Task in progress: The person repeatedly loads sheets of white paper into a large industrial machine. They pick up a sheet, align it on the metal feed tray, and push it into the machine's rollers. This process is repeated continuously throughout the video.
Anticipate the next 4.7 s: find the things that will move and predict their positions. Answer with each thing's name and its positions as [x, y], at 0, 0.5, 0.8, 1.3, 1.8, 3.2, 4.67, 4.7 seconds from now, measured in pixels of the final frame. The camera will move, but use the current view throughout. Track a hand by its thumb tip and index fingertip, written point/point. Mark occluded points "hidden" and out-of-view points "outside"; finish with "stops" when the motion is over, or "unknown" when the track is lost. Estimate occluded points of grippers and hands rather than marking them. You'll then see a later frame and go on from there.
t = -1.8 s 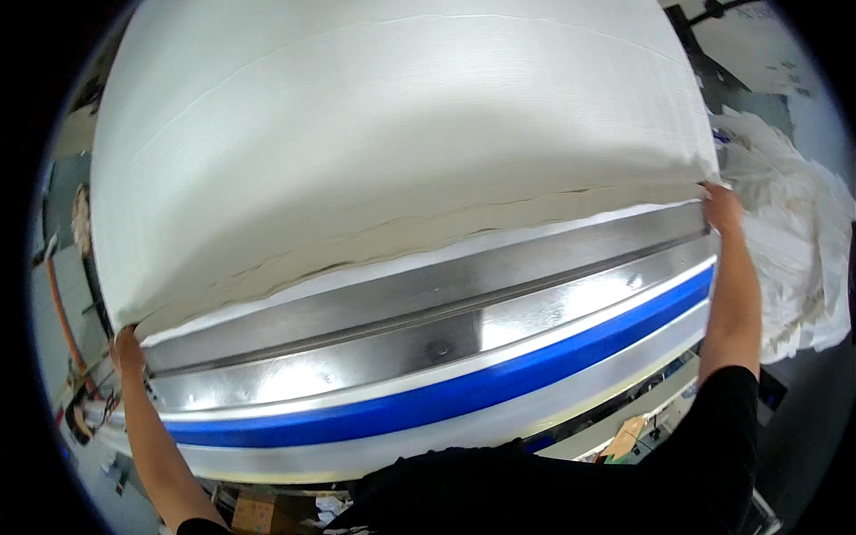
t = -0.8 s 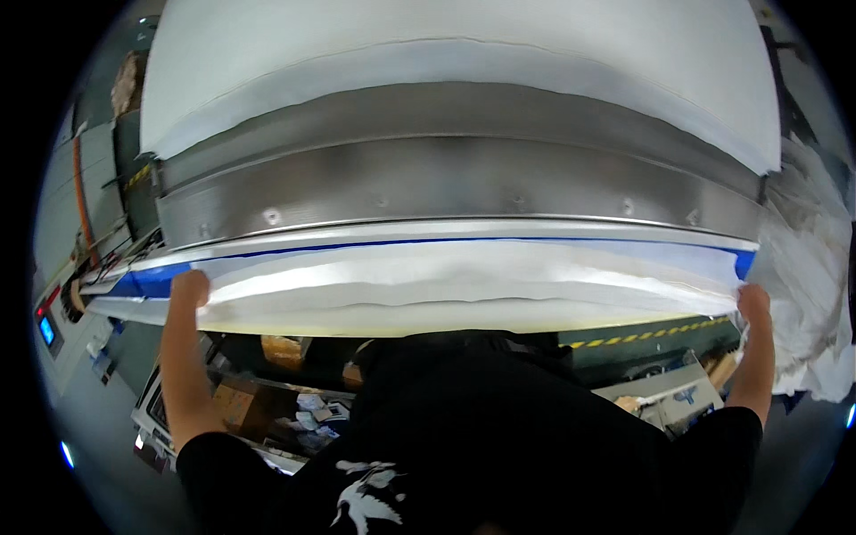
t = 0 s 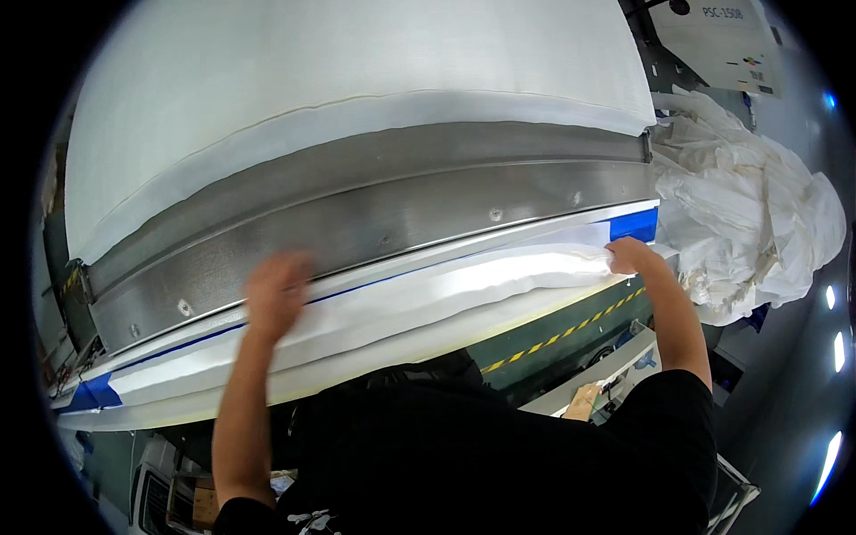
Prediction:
white pleated paper bundle: [381, 305] [327, 329] [267, 336] [267, 336] [267, 336] [267, 336] hidden hidden
white pleated paper bundle: hidden hidden hidden hidden [156, 190] [178, 188] [354, 143] [353, 147]
left hand: [299, 278]/[305, 261] [349, 266]/[356, 254] [181, 277]/[179, 264] [142, 264]/[129, 258] [146, 261]/[133, 253] [101, 270]/[92, 256] [70, 288]/[71, 272] [65, 294]/[66, 276]
right hand: [614, 266]/[608, 255] [549, 290]/[537, 271] [544, 256]/[548, 248] [254, 203]/[264, 195] [93, 211]/[97, 206] [93, 230]/[102, 221] [668, 143]/[660, 132] [672, 143]/[665, 131]

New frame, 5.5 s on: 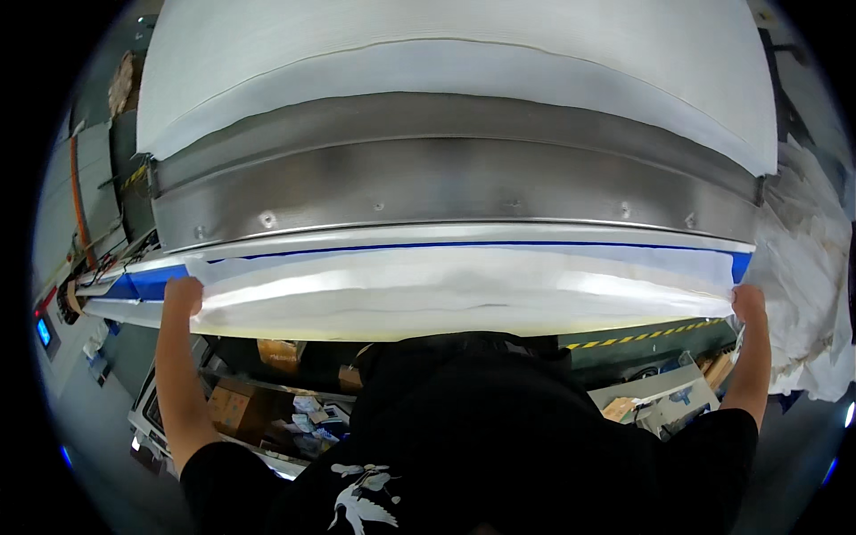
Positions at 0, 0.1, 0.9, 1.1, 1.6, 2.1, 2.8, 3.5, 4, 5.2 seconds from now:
white pleated paper bundle: [468, 281] [448, 282] [464, 272] [502, 269] [471, 265] [344, 270] [344, 270] [344, 270] [344, 270] hidden
white pleated paper bundle: hidden hidden hidden hidden hidden hidden hidden [369, 67] [425, 89] [502, 137]
left hand: [193, 302]/[195, 296] [199, 298]/[196, 298] [177, 250]/[175, 237] [254, 209]/[252, 194] [514, 234]/[526, 226] [236, 172]/[227, 159] [236, 155]/[221, 144] [195, 145]/[173, 134] [186, 161]/[179, 145] [162, 160]/[161, 153]
right hand: [737, 296]/[737, 297] [737, 295]/[737, 297] [719, 303]/[724, 297] [716, 302]/[714, 291] [672, 308]/[668, 291] [656, 254]/[662, 257] [187, 105]/[195, 97] [182, 94]/[188, 90] [205, 115]/[219, 108] [764, 193]/[763, 185]

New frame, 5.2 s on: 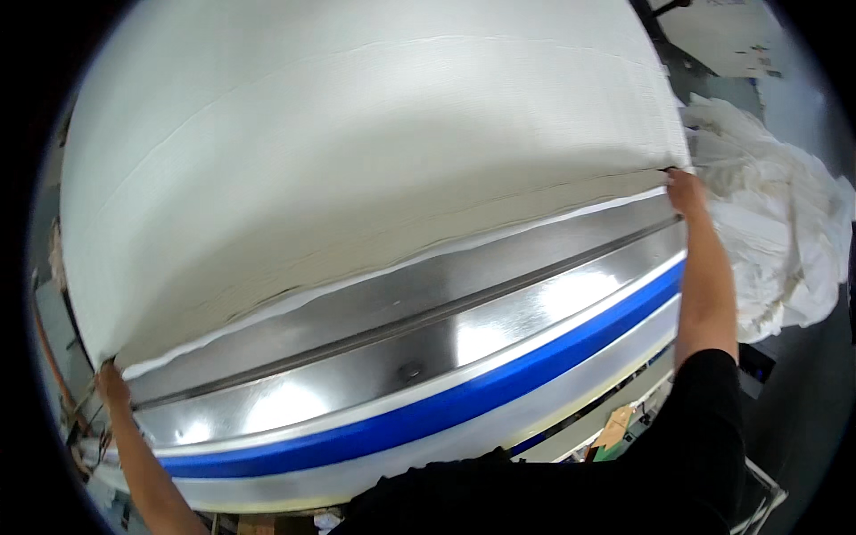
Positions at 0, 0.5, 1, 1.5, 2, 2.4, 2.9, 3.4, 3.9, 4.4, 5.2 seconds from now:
white pleated paper bundle: [395, 243] [357, 254] [420, 391] [378, 404] [439, 378] [430, 379] [328, 424] stops
white pleated paper bundle: hidden hidden hidden hidden hidden hidden hidden hidden hidden [150, 333] [184, 333]
left hand: [113, 373]/[109, 365] [105, 442]/[102, 426] [194, 496]/[194, 489] [172, 484]/[170, 483] [212, 429]/[207, 420] [239, 414]/[232, 403] [169, 390]/[153, 387] [174, 379]/[159, 373] [178, 380]/[160, 373] [120, 372]/[98, 360] [130, 391]/[121, 385]
right hand: [671, 181]/[667, 172] [723, 205]/[717, 190] [683, 289]/[681, 287] [676, 285]/[676, 285] [662, 300]/[662, 287] [641, 283]/[646, 267] [584, 290]/[588, 285] [167, 350]/[172, 337] [104, 337]/[107, 330] [102, 333]/[106, 325] [146, 355]/[149, 340]

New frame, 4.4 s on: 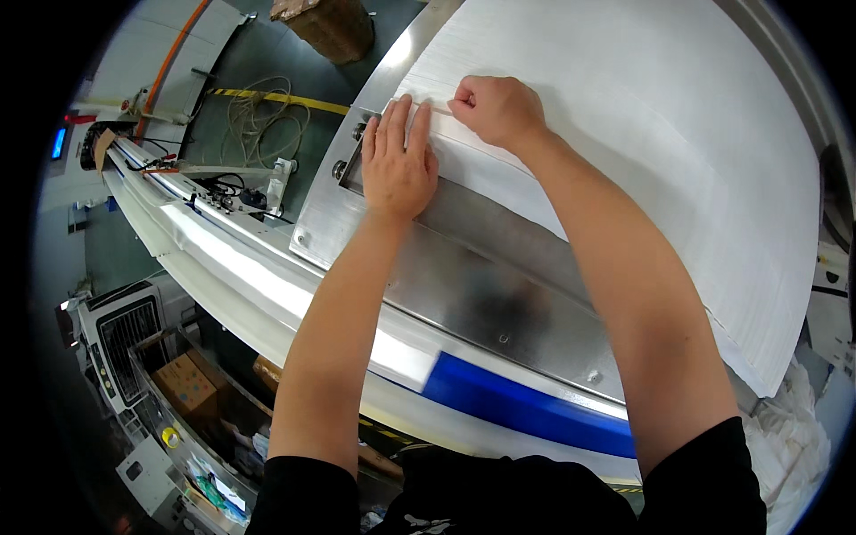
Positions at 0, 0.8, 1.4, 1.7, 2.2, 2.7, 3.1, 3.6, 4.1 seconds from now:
white pleated paper bundle: [546, 190] [586, 235] [594, 250] [578, 251] [618, 280] [644, 321] [644, 316] [599, 385] [537, 421]
left hand: [422, 146]/[428, 105] [395, 169]/[399, 153] [382, 167]/[393, 149] [370, 169]/[383, 140] [362, 155]/[366, 141] [312, 124]/[316, 118] [333, 127]/[343, 119] [252, 245]/[271, 237] [289, 311]/[283, 309]
right hand: [462, 104]/[466, 105] [530, 197]/[537, 191] [652, 310]/[663, 291] [521, 221]/[526, 197] [729, 341]/[722, 354] [754, 395]/[755, 394] [764, 413]/[766, 401] [743, 459]/[744, 449] [710, 474]/[709, 476]

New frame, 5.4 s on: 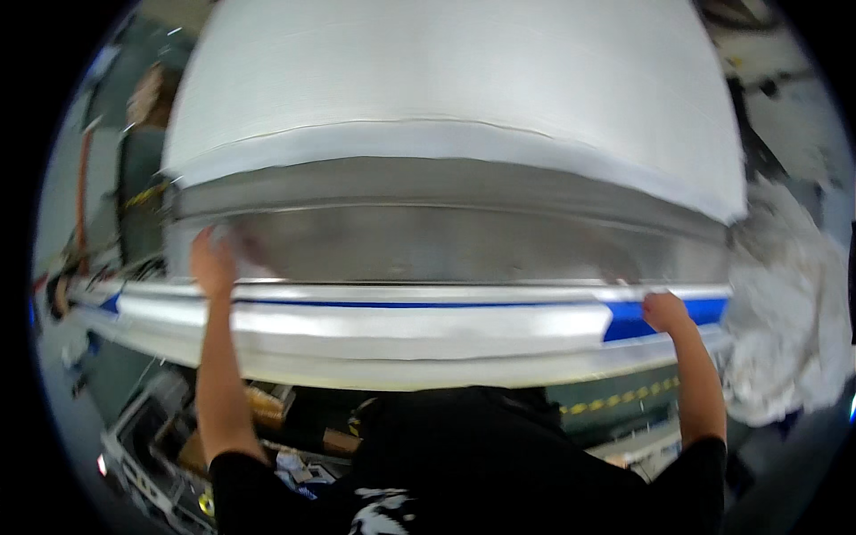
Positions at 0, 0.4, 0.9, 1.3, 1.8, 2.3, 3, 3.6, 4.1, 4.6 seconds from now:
white pleated paper bundle: hidden hidden hidden [286, 137] [281, 137] [293, 143] [437, 146] [369, 141] [289, 135] [276, 137]
left hand: [221, 240]/[210, 226] [243, 200]/[233, 188] [250, 199]/[236, 186] [219, 183]/[202, 168] [202, 167]/[190, 146] [198, 182]/[191, 166] [187, 178]/[191, 173] [196, 182]/[184, 157] [204, 182]/[193, 158] [203, 184]/[194, 159]
right hand: [647, 310]/[650, 310] [433, 190]/[442, 188] [211, 127]/[217, 125] [216, 119]/[222, 117] [216, 118]/[223, 115] [207, 132]/[214, 128] [659, 167]/[665, 185] [651, 163]/[651, 154] [230, 137]/[237, 127] [217, 128]/[225, 126]

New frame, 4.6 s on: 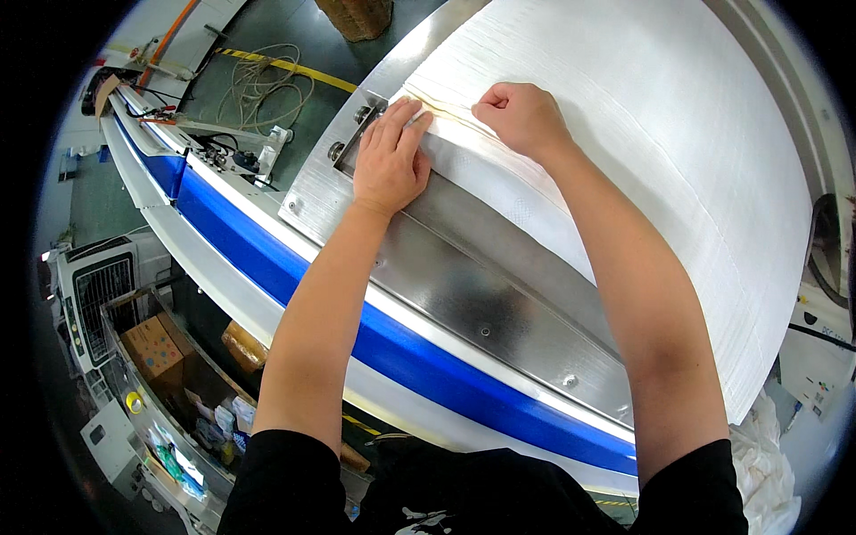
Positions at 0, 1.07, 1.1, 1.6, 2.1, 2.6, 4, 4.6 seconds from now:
white pleated paper bundle: [548, 194] [547, 202] [547, 202] [555, 225] [603, 282] [600, 276] [538, 202] [540, 208]
left hand: [412, 147]/[431, 114] [409, 162]/[423, 130] [409, 163]/[423, 130] [410, 159]/[423, 128] [371, 158]/[388, 136] [389, 143]/[397, 128] [408, 158]/[420, 121] [401, 169]/[414, 133]
right hand: [483, 109]/[486, 112] [490, 113]/[498, 118] [490, 113]/[498, 117] [472, 141]/[481, 139] [574, 254]/[578, 255] [666, 315]/[657, 322] [479, 118]/[483, 118] [489, 125]/[481, 125]

